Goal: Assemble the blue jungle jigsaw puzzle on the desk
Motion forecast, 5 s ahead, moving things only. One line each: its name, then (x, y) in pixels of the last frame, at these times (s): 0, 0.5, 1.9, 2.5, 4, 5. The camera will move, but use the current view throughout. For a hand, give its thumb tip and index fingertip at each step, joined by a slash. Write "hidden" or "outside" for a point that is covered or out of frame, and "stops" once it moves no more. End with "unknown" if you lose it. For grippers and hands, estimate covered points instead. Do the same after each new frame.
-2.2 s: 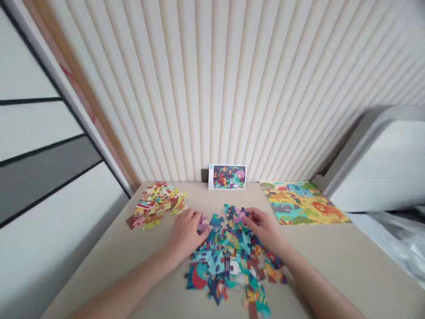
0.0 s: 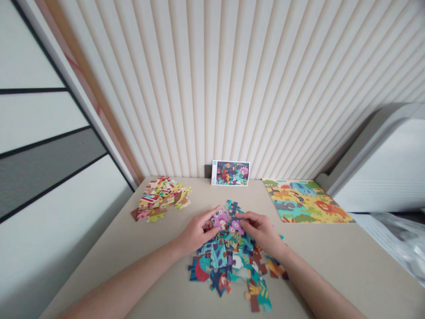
pink flower puzzle piece: (221, 218) (223, 221) (212, 206) (215, 210) stops
pink and purple puzzle piece: (236, 228) (235, 231) (234, 240) stops
dark teal foliage puzzle piece: (232, 207) (232, 207) (235, 211) (245, 210) (249, 210) (247, 214)
left hand: (220, 229)/(221, 207) (221, 231)/(224, 210) (210, 211)/(208, 200) (213, 214)/(212, 203) (211, 211)/(210, 199) (211, 211)/(210, 201)
right hand: (240, 221)/(234, 218) (237, 227)/(232, 221) (238, 218)/(233, 209) (245, 215)/(243, 199) (253, 208)/(252, 203) (251, 211)/(249, 209)

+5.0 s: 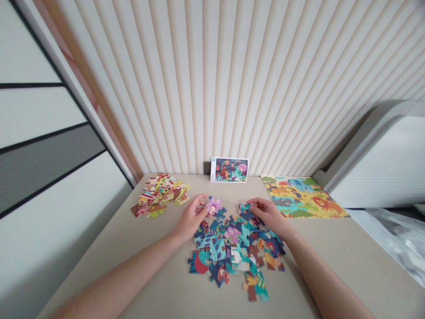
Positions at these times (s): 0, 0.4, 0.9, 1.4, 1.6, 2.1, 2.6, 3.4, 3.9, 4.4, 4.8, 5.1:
pink flower puzzle piece: (214, 206) (214, 208) (217, 220) (222, 240) (224, 247) stops
pink and purple puzzle piece: (232, 235) (232, 235) (234, 235) (250, 231) (257, 238) stops
navy puzzle piece with red animal face: (219, 273) (219, 273) (219, 273) (219, 273) (219, 273) (220, 274) (226, 293) (217, 300) (199, 280) (219, 294) (229, 297) (230, 301)
dark purple puzzle piece with red patch: hidden hidden hidden hidden hidden hidden (276, 253) (271, 253) (278, 256) (275, 260) stops
orange and brown puzzle piece: (274, 261) (274, 261) (274, 261) (274, 261) (273, 261) (272, 263) (277, 271) stops
left hand: (210, 206)/(209, 197) (213, 210)/(215, 204) (216, 219)/(221, 217) (218, 244)/(224, 238) (217, 257)/(226, 249) (217, 299)/(228, 287) (222, 313)/(233, 288) (223, 315)/(224, 292) (206, 282)/(207, 264) (221, 312)/(229, 282) outside/(236, 285) outside/(234, 294)
right hand: (249, 207)/(247, 205) (248, 211)/(243, 204) (240, 240)/(233, 234) (258, 238)/(250, 231) (268, 256)/(257, 250) (280, 293)/(269, 280) (276, 259)/(271, 246) (274, 263)/(272, 243) (283, 261)/(278, 243) (281, 262)/(276, 246) (285, 259)/(277, 248) (284, 259)/(276, 248)

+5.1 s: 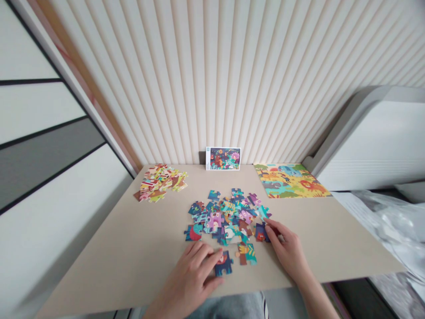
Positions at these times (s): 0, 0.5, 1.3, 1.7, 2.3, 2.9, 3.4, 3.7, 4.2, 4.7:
dark purple puzzle piece with red patch: (262, 232) (262, 232) (251, 236) (232, 240) (263, 230) (264, 232) (286, 232) (286, 231) (286, 233) (286, 235)
left hand: (219, 279)/(225, 255) (216, 273)/(225, 252) (218, 284)/(224, 251) (216, 270)/(222, 255) (216, 270)/(222, 261) (217, 271)/(221, 258) (217, 273)/(221, 259) (217, 270)/(221, 256) (219, 275)/(219, 260) (209, 264)/(219, 253)
right hand: (268, 228)/(262, 221) (271, 227)/(264, 222) (254, 244)/(251, 225) (236, 248)/(231, 231) (266, 239)/(263, 223) (264, 239)/(262, 223) (286, 237)/(286, 225) (285, 236)/(287, 224) (285, 236)/(288, 225) (285, 237)/(288, 227)

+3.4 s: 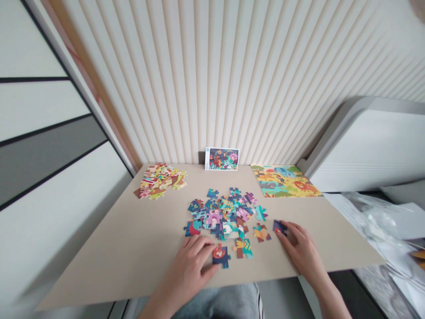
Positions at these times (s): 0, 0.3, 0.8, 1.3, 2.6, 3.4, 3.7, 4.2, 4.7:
navy puzzle piece with red animal face: (220, 256) (221, 256) (220, 260) (217, 261) (209, 268) (223, 260) (280, 233) (286, 240) (286, 240)
dark purple puzzle piece with red patch: (280, 228) (280, 227) (280, 230) (281, 231) (217, 258) (224, 258) (281, 232) (287, 240) (287, 240)
left hand: (215, 265)/(219, 252) (215, 263)/(219, 250) (217, 267)/(218, 253) (209, 256)/(218, 246) (205, 257)/(215, 250) (207, 262)/(215, 246) stops
right hand: (280, 233)/(280, 222) (279, 232)/(281, 221) (279, 232)/(282, 222) (279, 233)/(282, 224) (221, 254)/(220, 242) (235, 251)/(234, 239) (289, 231)/(287, 223) (246, 256)/(247, 243) (241, 260)/(242, 243)

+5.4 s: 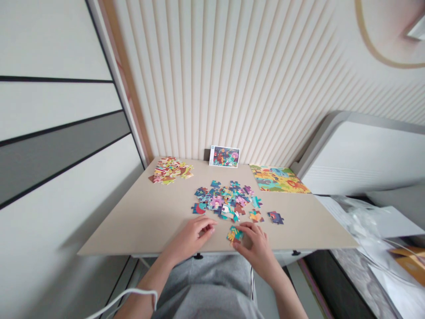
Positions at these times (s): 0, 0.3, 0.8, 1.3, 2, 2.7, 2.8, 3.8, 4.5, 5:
teal puzzle piece with yellow leaves: (235, 235) (264, 219) (272, 215) (277, 217) stops
orange and brown puzzle piece: (256, 215) (256, 215) (256, 215) (253, 219) (221, 233) (220, 237) (219, 237) (218, 233) (217, 236) hidden
white and teal puzzle piece: (226, 210) (226, 210) (226, 210) (226, 210) (226, 210) (264, 210) (266, 207) (265, 211) stops
teal leafy puzzle piece: hidden hidden hidden hidden hidden (235, 218) (235, 218) (234, 221) (222, 233) (222, 232)
left hand: (214, 229)/(219, 227) (213, 229)/(219, 226) (214, 229)/(220, 225) (214, 229)/(219, 227) (217, 243)/(225, 225) (219, 246)/(225, 232) (219, 246)/(225, 231) (217, 240)/(223, 222) (219, 243)/(224, 227) (215, 240)/(225, 228)
right hand: (235, 243)/(235, 229) (262, 224)/(264, 216) (262, 219)/(262, 213) (258, 224)/(254, 215) (232, 232)/(226, 220) (259, 215)/(261, 204) (267, 215)/(270, 206) (240, 228)/(239, 212) (233, 227)/(227, 216) (231, 226)/(228, 213)

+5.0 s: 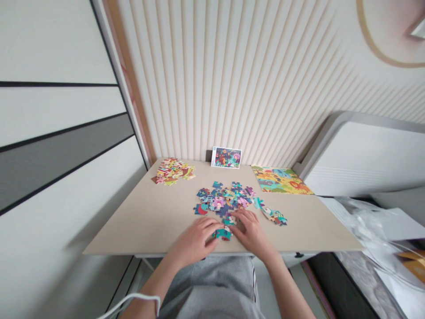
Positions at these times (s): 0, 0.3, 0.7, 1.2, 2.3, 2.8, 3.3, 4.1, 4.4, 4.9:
teal and brown patterned puzzle piece: (230, 220) (237, 217) (240, 216) (241, 216) (263, 217) (273, 217) (273, 217) (273, 217) hidden hidden
reddish brown puzzle piece: (241, 211) (241, 211) (241, 211) (241, 211) (241, 211) (242, 215) (222, 229) stops
plain dark blue puzzle piece: (223, 212) (223, 212) (223, 212) (223, 212) (223, 212) (223, 212) (223, 212) (231, 217) (255, 211) (264, 211)
right hand: (233, 227)/(230, 214) (241, 224)/(240, 209) (244, 223)/(242, 208) (249, 218)/(248, 205) (258, 215)/(257, 210) (244, 220)/(246, 215) (230, 220)/(223, 213) (233, 223)/(232, 209) (258, 213)/(257, 206) (261, 206)/(263, 200)

